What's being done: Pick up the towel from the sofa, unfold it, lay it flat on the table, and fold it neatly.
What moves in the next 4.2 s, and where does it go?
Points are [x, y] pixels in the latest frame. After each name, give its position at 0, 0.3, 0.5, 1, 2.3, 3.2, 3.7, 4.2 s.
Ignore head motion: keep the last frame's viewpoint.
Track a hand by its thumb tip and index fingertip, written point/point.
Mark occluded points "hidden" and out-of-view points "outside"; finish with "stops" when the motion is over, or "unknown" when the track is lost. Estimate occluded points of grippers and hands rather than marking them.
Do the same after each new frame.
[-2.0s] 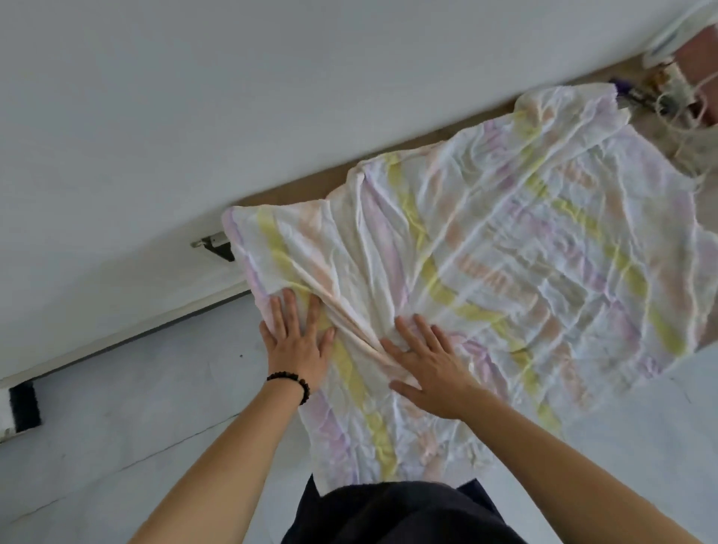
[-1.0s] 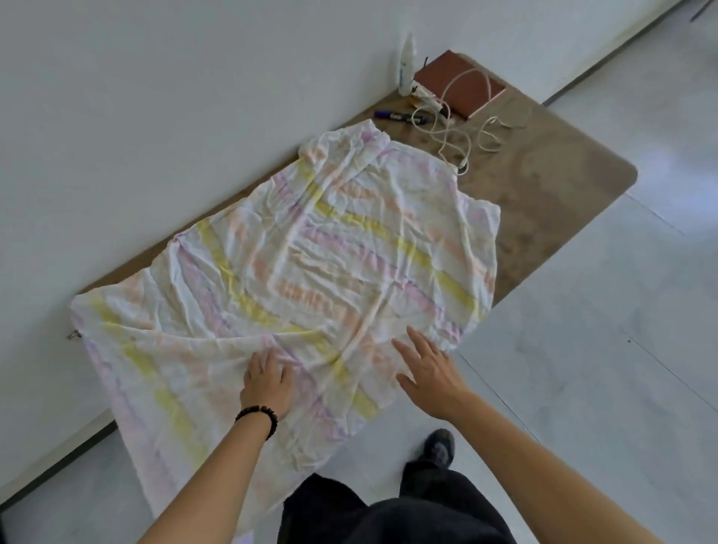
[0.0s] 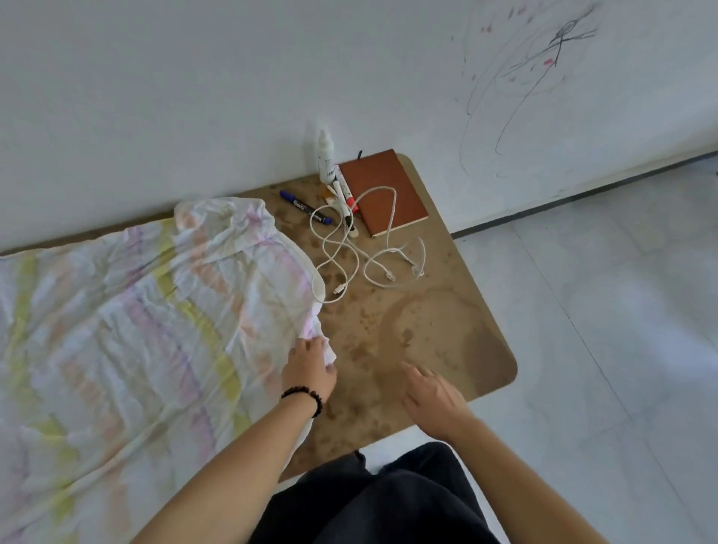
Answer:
white towel with pastel stripes: [107, 359] [139, 368] [163, 356] [175, 394] [209, 320] [293, 317] [213, 328] [135, 421]
left hand: [331, 362]/[325, 343] [332, 343]/[340, 348] [363, 359]/[363, 361] [386, 412]/[399, 443] [402, 380]/[391, 395] [477, 394]/[475, 406] [367, 488]/[378, 493] outside
right hand: [404, 389]/[400, 359] [366, 285]/[360, 293] [322, 279]/[324, 290] [346, 349]/[338, 345] [260, 144]/[258, 154] [368, 83]/[339, 64] [287, 152]/[257, 130] [244, 193]/[222, 174]

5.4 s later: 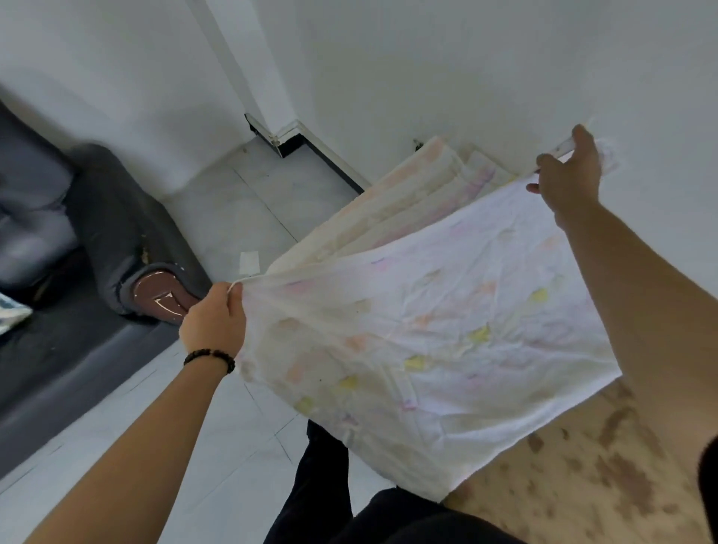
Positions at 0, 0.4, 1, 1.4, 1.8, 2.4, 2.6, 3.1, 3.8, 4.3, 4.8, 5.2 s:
white towel with pastel stripes: [432, 325] [374, 266] [411, 275] [411, 275] [424, 259] [445, 282] [448, 305] [472, 333] [489, 337] [463, 309] [437, 262] [440, 286]
left hand: [233, 283]/[230, 297] [217, 205]/[216, 219] [289, 225]/[280, 221] [386, 306]/[381, 289] [380, 422]/[379, 408] [412, 427]/[421, 427] [429, 474]/[435, 479] [474, 541]/outside [434, 337]/[426, 302] [422, 225]/[410, 229] [379, 173]/[371, 182] [408, 228]/[410, 206]
right hand: [542, 161]/[574, 128] [465, 99]/[494, 69] [422, 158]/[442, 146] [557, 265]/[583, 266] [573, 245]/[578, 254] outside outside outside [582, 301]/[593, 290] [526, 228]/[528, 238] [524, 136]/[528, 137] [460, 189]/[474, 170]

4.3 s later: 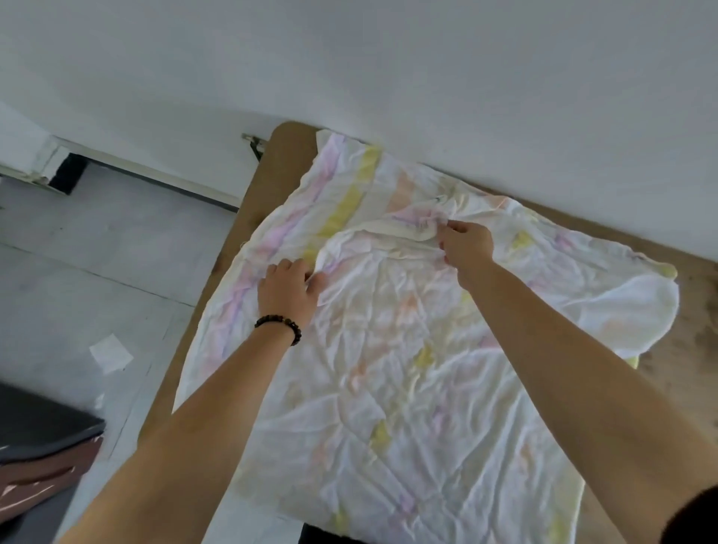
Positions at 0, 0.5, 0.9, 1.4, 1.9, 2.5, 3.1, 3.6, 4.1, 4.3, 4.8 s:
white towel with pastel stripes: [415, 348] [366, 320] [378, 336] [376, 337] [387, 355] [391, 369] [354, 456] outside outside outside [362, 487]
left hand: [319, 270]/[307, 279] [223, 227]/[218, 240] [303, 282]/[289, 248] [308, 293]/[296, 254] [323, 461]/[317, 409] [234, 487]/[161, 470] outside/[207, 538] outside outside outside [136, 366]/[134, 385]
right hand: [438, 221]/[441, 227] [393, 109]/[398, 109] [344, 205]/[348, 172] [492, 386]/[541, 372] [486, 542]/[518, 503] outside outside outside outside outside outside

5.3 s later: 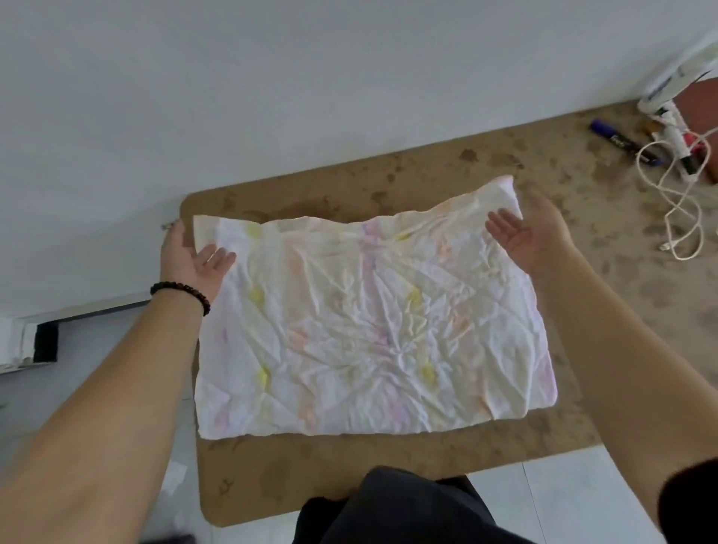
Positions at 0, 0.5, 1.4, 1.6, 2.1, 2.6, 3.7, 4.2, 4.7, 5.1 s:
white towel with pastel stripes: [370, 320] [365, 329] [364, 328] [363, 322] [376, 319] [291, 350] [297, 351] [363, 394] stops
left hand: [194, 221]/[204, 239] [270, 403]/[242, 369] [452, 423]/[425, 373] [533, 447]/[512, 387] [527, 398]/[526, 386] [249, 445]/[249, 420] [266, 446]/[252, 436] [381, 509]/[359, 499] [403, 514]/[394, 534] [329, 445]/[322, 448]
right hand: [520, 195]/[508, 203] [476, 397]/[518, 365] [512, 250]/[526, 253] [481, 232]/[495, 241] [483, 231]/[486, 234] [290, 225]/[302, 220] [394, 387]/[410, 386] [485, 444]/[489, 404] [454, 476]/[439, 439] [448, 477]/[439, 438]

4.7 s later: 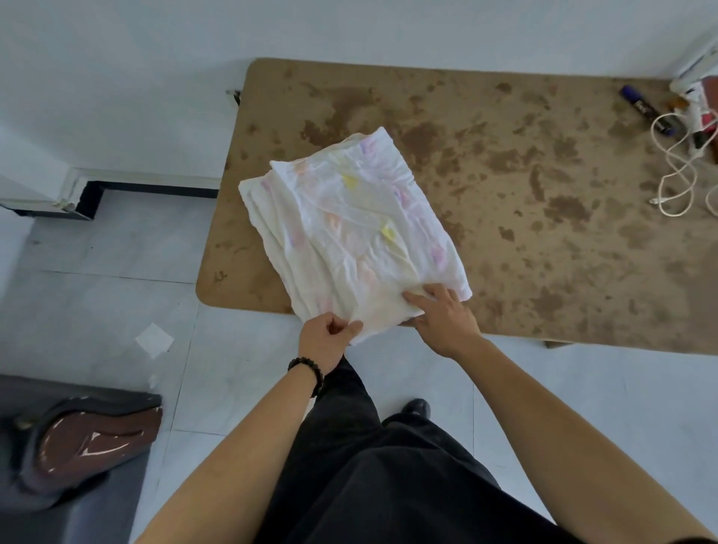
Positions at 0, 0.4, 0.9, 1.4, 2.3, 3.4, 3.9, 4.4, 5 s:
white towel with pastel stripes: [353, 236] [353, 235] [352, 228] [346, 232] [364, 274] [331, 216] [333, 220] [290, 218] outside
left hand: [358, 325]/[346, 336] [317, 248]/[310, 255] [274, 163]/[272, 184] [275, 206]/[256, 218] [323, 353]/[324, 341] [317, 243]/[310, 200] [343, 189]/[319, 159] [271, 199]/[268, 193] outside
right hand: [410, 317]/[406, 291] [404, 314]/[406, 291] [337, 306]/[329, 291] [350, 281]/[350, 286] [452, 300]/[447, 303] [354, 226]/[373, 189] [364, 229]/[408, 245] [317, 205]/[322, 200] outside

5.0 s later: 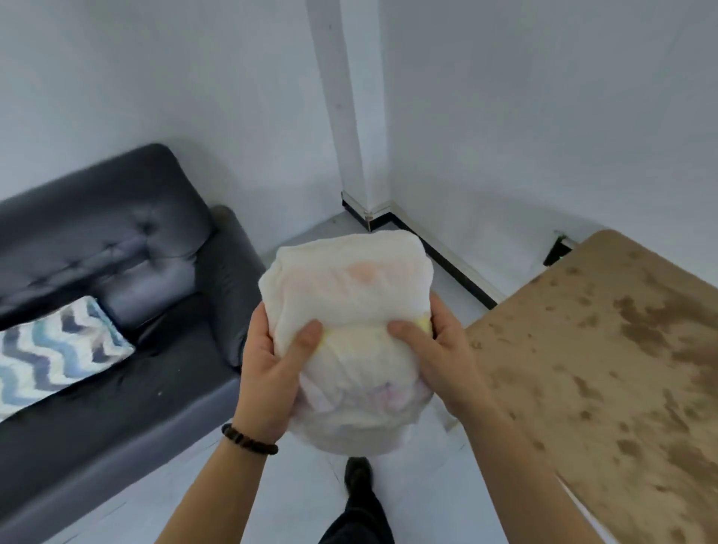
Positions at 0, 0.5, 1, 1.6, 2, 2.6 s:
white towel with pastel stripes: [352, 337] [136, 281] [175, 242] [213, 235] [216, 238] [216, 243]
left hand: [320, 323]/[295, 291] [102, 275]/[89, 255] [154, 236]/[145, 230] [199, 232]/[194, 229] [209, 229]/[197, 218] [205, 246]/[183, 254]
right hand: [394, 322]/[395, 291] [174, 267]/[168, 239] [193, 226]/[194, 213] [221, 232]/[234, 228] [236, 256]/[240, 262] [232, 247]/[235, 235]

